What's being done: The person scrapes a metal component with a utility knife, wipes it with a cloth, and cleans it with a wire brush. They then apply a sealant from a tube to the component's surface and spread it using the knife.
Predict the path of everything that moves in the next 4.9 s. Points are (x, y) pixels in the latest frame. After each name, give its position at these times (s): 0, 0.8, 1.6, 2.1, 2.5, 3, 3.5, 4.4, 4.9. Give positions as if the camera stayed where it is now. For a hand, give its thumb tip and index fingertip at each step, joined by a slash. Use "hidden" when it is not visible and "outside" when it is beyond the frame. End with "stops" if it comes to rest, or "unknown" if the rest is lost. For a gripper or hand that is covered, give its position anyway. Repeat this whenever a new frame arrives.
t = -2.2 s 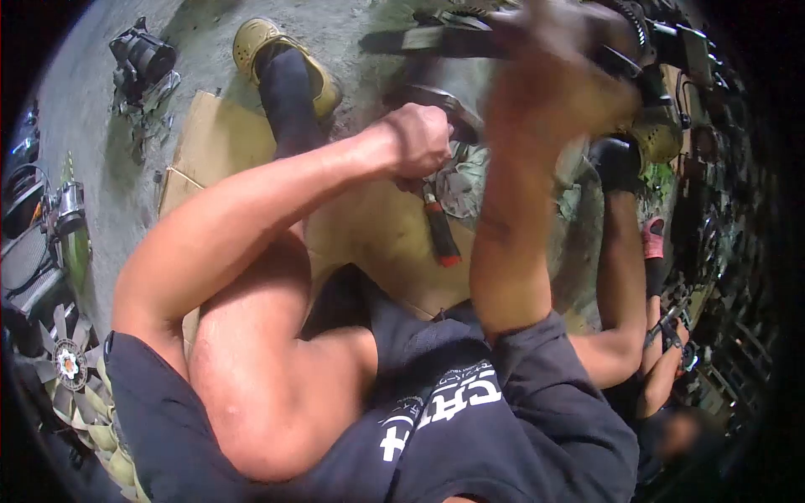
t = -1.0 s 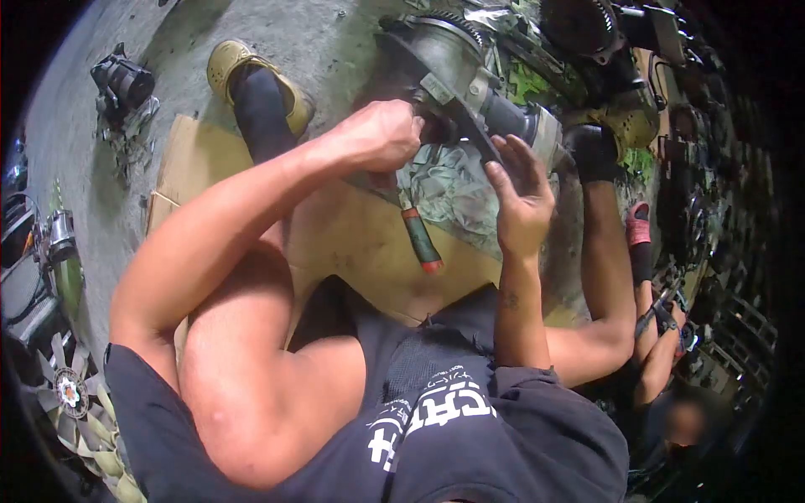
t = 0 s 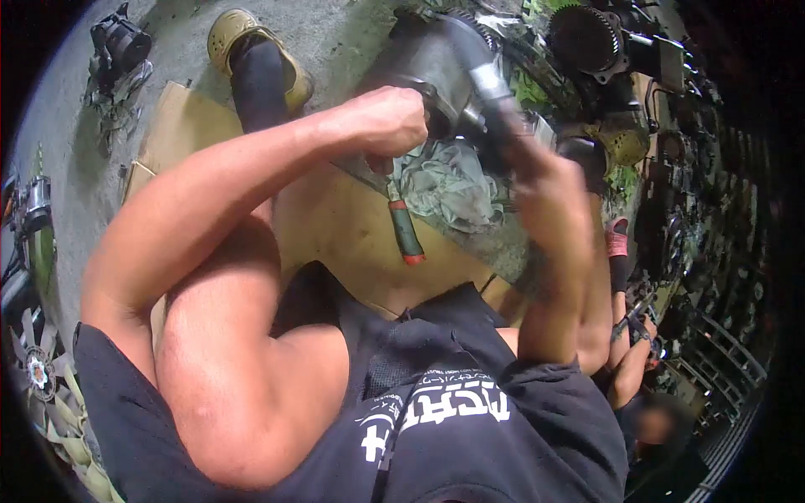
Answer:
black wire brush: (493, 91) (517, 94) (493, 126) (460, 83) (472, 94) (469, 86) (471, 120) (481, 100) (519, 170)
left hand: (426, 130)/(395, 132) (428, 122)/(396, 127) (420, 137)/(388, 130) (424, 127)/(385, 139) (427, 134)/(390, 144) (420, 136)/(384, 132) (422, 140)/(384, 135) (427, 117)/(394, 116) (425, 108)/(394, 117)
right hand: (495, 141)/(489, 96) (511, 128)/(525, 84) (483, 179)/(498, 174) (477, 141)/(484, 124) (494, 156)/(500, 136) (466, 163)/(483, 134) (463, 187)/(482, 160) (462, 178)/(484, 158) (500, 237)/(519, 192)

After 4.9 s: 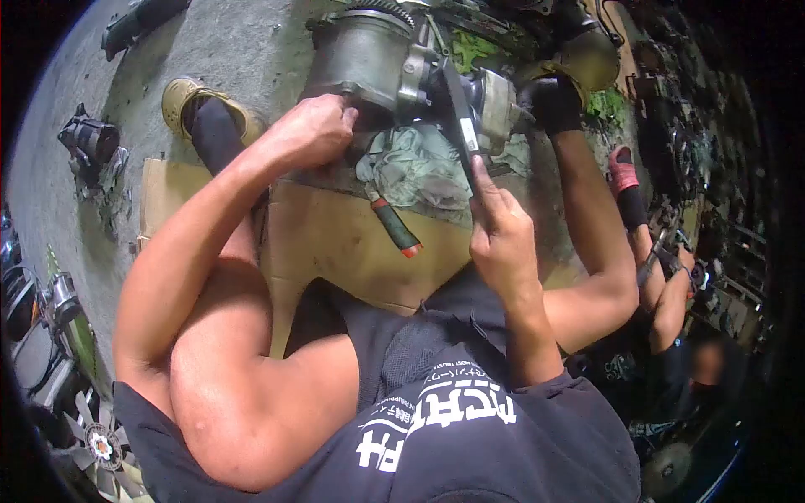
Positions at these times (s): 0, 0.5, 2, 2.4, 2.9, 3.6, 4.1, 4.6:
black wire brush: (467, 132) (419, 113) (437, 129) (438, 98) (464, 79) (473, 106) (437, 85) (435, 87)
right hand: (472, 206)/(473, 154) (435, 165)/(434, 111) (468, 178)/(457, 132) (472, 162)/(457, 114) (473, 140)/(474, 151) (493, 154)/(497, 167) (471, 137)/(451, 93) (468, 121)/(438, 88)

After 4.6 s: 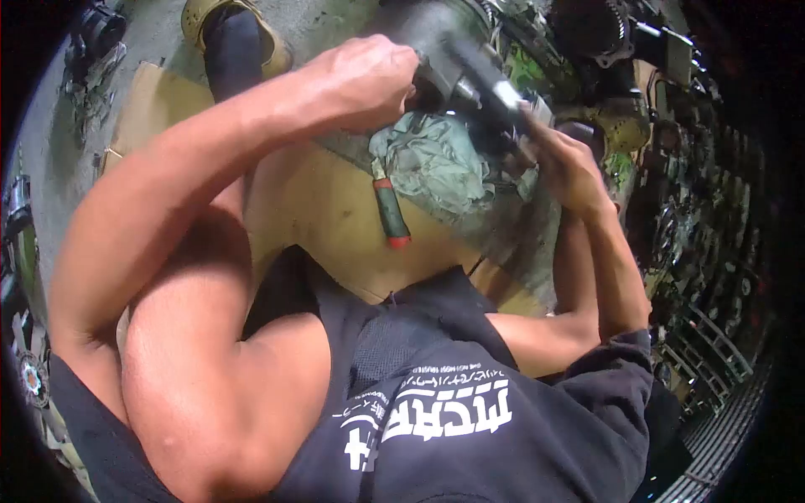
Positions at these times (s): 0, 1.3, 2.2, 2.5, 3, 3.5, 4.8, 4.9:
black wire brush: (504, 96) (460, 69) (500, 32) (494, 37) (485, 5) outside (562, 114) (556, 106)
left hand: (412, 93)/(386, 83) (408, 91)/(378, 84) (409, 91)/(375, 89) stops
right hand: (518, 140)/(509, 98) (465, 122)/(476, 74) (485, 86)/(501, 49) (497, 96)/(507, 61) (492, 66)/(496, 27) (521, 55)/(511, 17) (552, 171)/(571, 133) (538, 153)/(558, 117)

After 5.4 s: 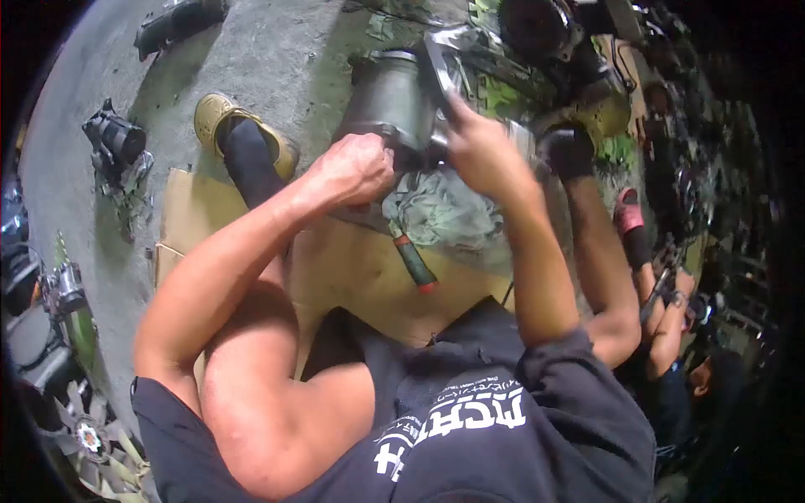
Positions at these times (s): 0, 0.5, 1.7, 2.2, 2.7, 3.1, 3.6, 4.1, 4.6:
black wire brush: (443, 83) (438, 55) (363, 72) (467, 87) (465, 91) (402, 60) (453, 87) (446, 92) (452, 82)
left hand: (397, 167)/(367, 172) (393, 156)/(367, 162) (337, 72)/(321, 70) (454, 71)/(427, 60) (453, 78)/(412, 55) (392, 53)/(348, 45) (437, 71)/(394, 61) (426, 78)/(386, 72) (434, 73)/(391, 61)
right hand: (453, 105)/(460, 79) (446, 87)/(446, 60) (505, 156)/(523, 132) stops

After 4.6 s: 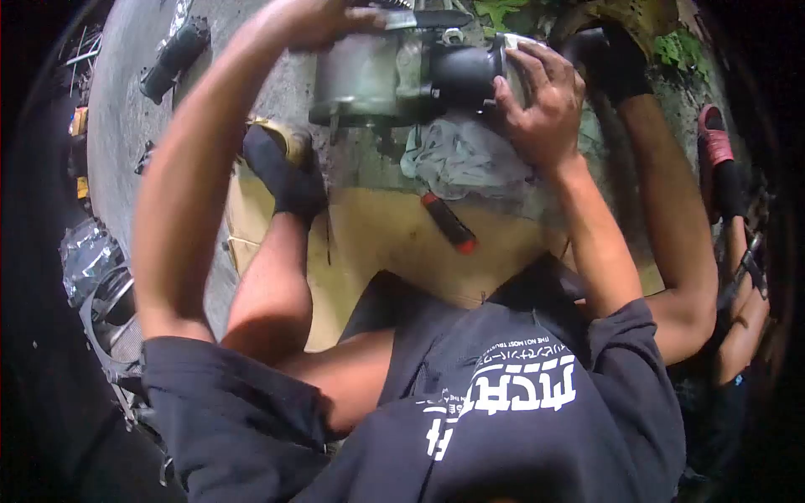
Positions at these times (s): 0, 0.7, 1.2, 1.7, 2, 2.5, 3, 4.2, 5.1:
black wire brush: (398, 20) (332, 59) (363, 44) (323, 85) (271, 61) (261, 92) (246, 83) (230, 115) (242, 102)
pale gray-green cloth: (464, 155) (464, 155) (464, 155) (464, 155) (464, 155) (443, 93) (423, 109) (401, 125) (429, 120)
left hand: (365, 23)/(316, 35) (324, 60)/(280, 80) (336, 53)/(300, 75) (299, 91)/(260, 105) (282, 36)/(296, 61) (308, 107)/(310, 92) (295, 88)/(302, 77) (275, 108)/(279, 117) (276, 107)/(287, 118)
right hand: (501, 81)/(512, 52) (498, 80)/(508, 52) (499, 81)/(508, 50) (499, 82)/(510, 55) (469, 176)/(464, 148) (438, 37)/(435, 11) (380, 70)/(367, 62) (375, 94)/(368, 85) (420, 127)/(417, 119)

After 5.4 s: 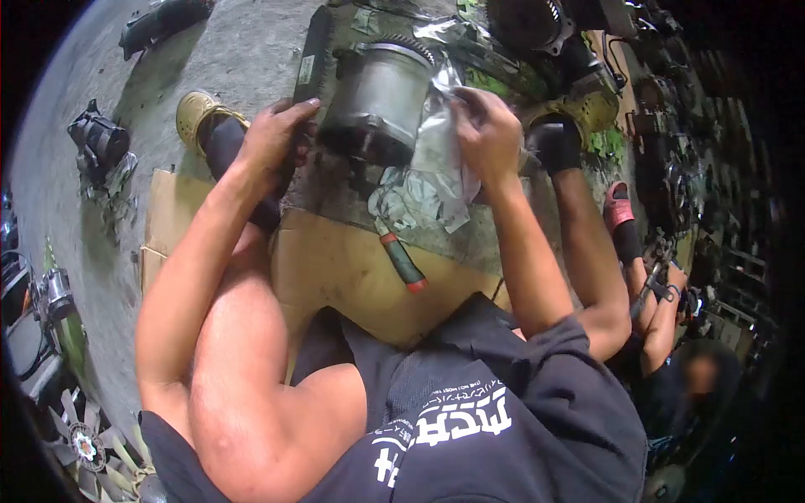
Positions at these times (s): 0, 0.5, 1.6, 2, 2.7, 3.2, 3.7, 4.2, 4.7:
black wire brush: (308, 73) (304, 74) (450, 120) (406, 150) (361, 214) (348, 220) stops
pale gray-green cloth: (436, 153) (429, 172) (429, 215) stops
red and black utility knife: (400, 259) (400, 259) (400, 259) (412, 246) (470, 152) (452, 111) (458, 99) (457, 98) (455, 90)
left hand: (318, 101)/(314, 111) (313, 98)/(312, 113) (412, 140)/(413, 129) (367, 183)/(362, 166) (357, 222)/(363, 196) (370, 147)/(358, 157) stops
right hand: (447, 110)/(450, 101) (439, 93)/(436, 82) (409, 257)/(421, 232) (429, 263)/(431, 248) (469, 185)/(480, 142) (469, 131)/(458, 98) (476, 117)/(458, 89) (477, 116)/(457, 89) (476, 108)/(454, 80)

